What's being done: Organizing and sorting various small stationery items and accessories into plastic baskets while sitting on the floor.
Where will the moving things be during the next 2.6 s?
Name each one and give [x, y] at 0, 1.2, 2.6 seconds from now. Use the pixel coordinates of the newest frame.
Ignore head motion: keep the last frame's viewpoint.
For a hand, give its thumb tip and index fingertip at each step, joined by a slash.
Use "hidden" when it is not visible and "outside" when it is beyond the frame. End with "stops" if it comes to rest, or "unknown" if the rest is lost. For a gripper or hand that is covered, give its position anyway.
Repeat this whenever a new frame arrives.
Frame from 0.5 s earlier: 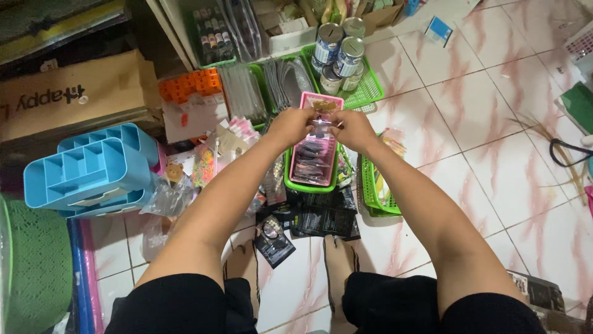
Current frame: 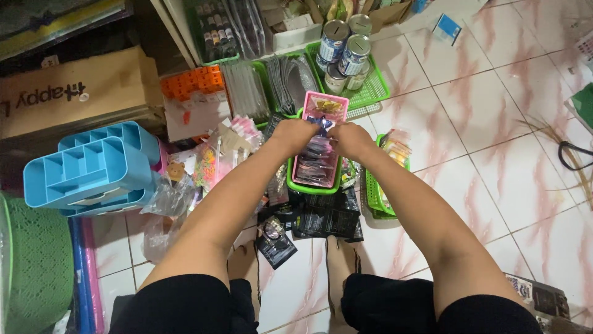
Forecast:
left hand: [306, 136]/[312, 133] [251, 147]/[248, 141] [315, 125]/[312, 114]
right hand: [333, 142]/[329, 137] [297, 138]/[293, 134] [326, 127]/[328, 118]

